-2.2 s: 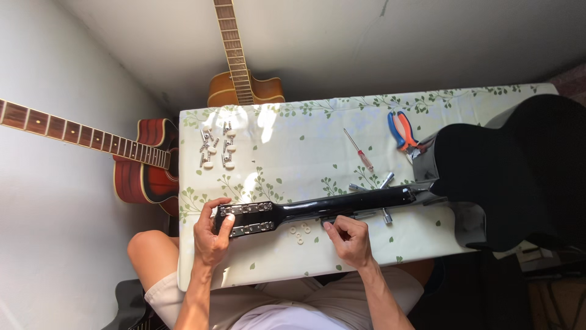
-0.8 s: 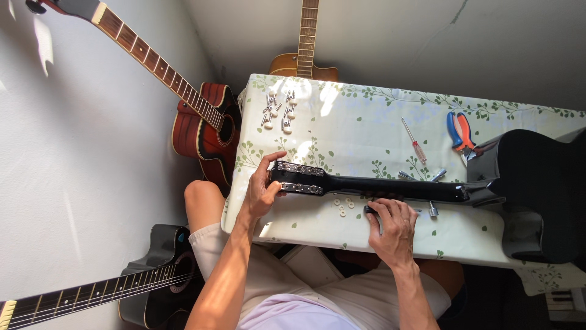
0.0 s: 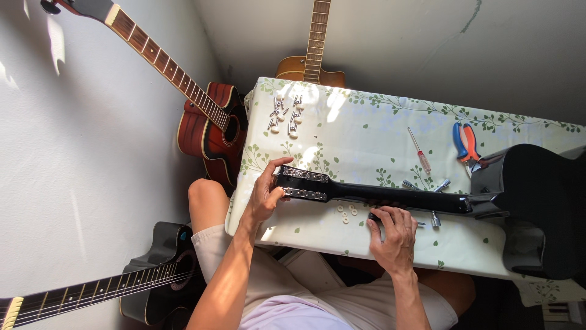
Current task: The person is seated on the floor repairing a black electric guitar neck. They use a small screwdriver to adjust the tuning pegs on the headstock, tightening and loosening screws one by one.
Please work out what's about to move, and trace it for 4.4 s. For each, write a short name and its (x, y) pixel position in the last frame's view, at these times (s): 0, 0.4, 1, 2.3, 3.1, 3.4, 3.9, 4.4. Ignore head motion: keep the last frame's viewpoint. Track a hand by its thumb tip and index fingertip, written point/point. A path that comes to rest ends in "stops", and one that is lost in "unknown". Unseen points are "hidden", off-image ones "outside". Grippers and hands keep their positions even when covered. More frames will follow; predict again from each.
black-handled screwdriver: (383, 219) (395, 206) hidden hidden (436, 176) (433, 174) (426, 169) (426, 169)
small red and clear screwdriver: (420, 153) (420, 153) (420, 153) (420, 153) (420, 153) (424, 150) (425, 130) (328, 143)
left hand: (280, 192)/(293, 161) (281, 189)/(294, 159) (282, 193)/(291, 159) (278, 188)/(275, 159) (286, 187)/(283, 159) stops
right hand: (370, 221)/(372, 212) (390, 209)/(388, 203) (328, 148)/(322, 184) (331, 177)/(321, 183) (418, 179)/(416, 169) (417, 162)/(426, 156) (437, 128)/(441, 124) (340, 146)/(339, 142)

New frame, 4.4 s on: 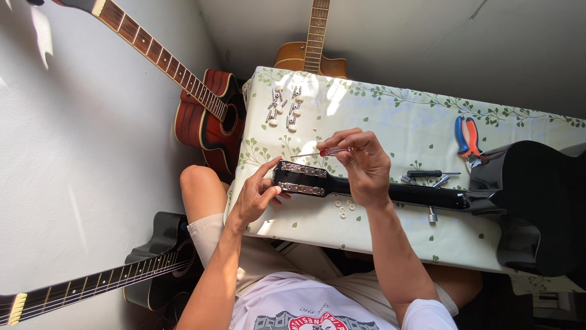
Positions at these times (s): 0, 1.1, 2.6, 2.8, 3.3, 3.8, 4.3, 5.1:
small red and clear screwdriver: (325, 152) hidden (286, 185) (288, 184) (291, 186) (292, 182) (291, 178) (293, 177)
left hand: (278, 189)/(281, 158) (278, 189)/(278, 157) (283, 193)/(284, 171) stops
right hand: (338, 151)/(337, 146) (316, 152)/(295, 162) (293, 190)/(292, 182) (296, 188)/(292, 182) (295, 186)/(292, 181) (297, 182)/(293, 178) (295, 179)/(293, 173) (293, 180)/(296, 172)

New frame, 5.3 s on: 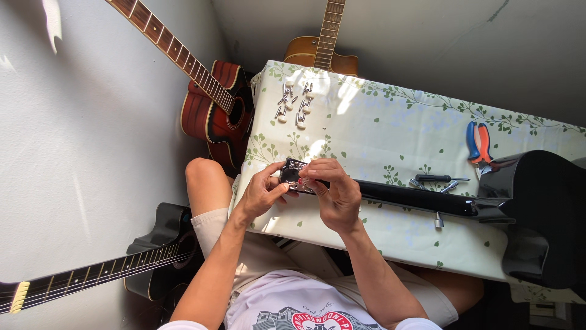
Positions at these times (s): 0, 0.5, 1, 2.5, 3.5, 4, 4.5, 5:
left hand: (287, 187)/(292, 168) (290, 187)/(290, 184) (289, 189)/(290, 186) (290, 192)/(292, 188) (292, 191)/(283, 188) stops

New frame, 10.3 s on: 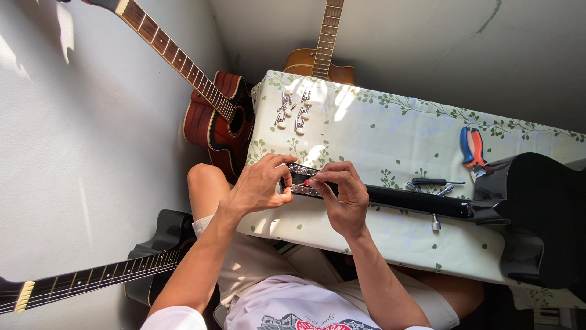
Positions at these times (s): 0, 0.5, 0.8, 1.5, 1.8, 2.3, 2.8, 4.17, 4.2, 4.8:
small red and clear screwdriver: (307, 182) (307, 184) (306, 182) (305, 185) (306, 182) (305, 185) (306, 185) (372, 220) stops
tiny metal screw: hidden hidden hidden hidden hidden hidden hidden (275, 145) (274, 135) (280, 96)
left hand: (288, 191)/(284, 188) (289, 192)/(285, 188) (289, 193)/(284, 189) (289, 193)/(284, 189) (288, 193)/(283, 189) (287, 192)/(284, 189) (287, 193)/(284, 190) (276, 146)/(273, 146) (273, 136)/(271, 138) (279, 97)/(276, 96)
right hand: (317, 180)/(317, 175) (316, 182)/(316, 175) (315, 182)/(314, 176) (312, 183)/(315, 175) (314, 185)/(315, 179) (312, 185)/(312, 178) (317, 186)/(314, 182) (375, 194)/(370, 188) stops

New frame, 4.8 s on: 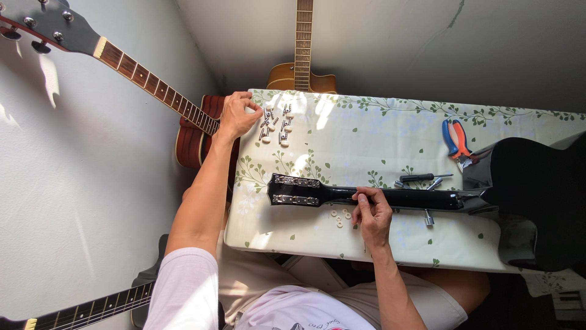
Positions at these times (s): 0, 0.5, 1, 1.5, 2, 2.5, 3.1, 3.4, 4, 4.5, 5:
small red and clear screwdriver: (363, 223) (358, 207) hidden hidden hidden (299, 193) stops
left hand: (261, 112)/(258, 112) (269, 161)/(268, 152) (287, 203)/(270, 170) (290, 202)/(275, 176) stops
right hand: (362, 195)/(357, 190) (355, 200)/(350, 191) (331, 171)/(324, 201) (325, 166)/(325, 198) (317, 169)/(319, 201) (298, 187)/(299, 184) (298, 190)/(301, 183) (300, 191)/(300, 185) stops

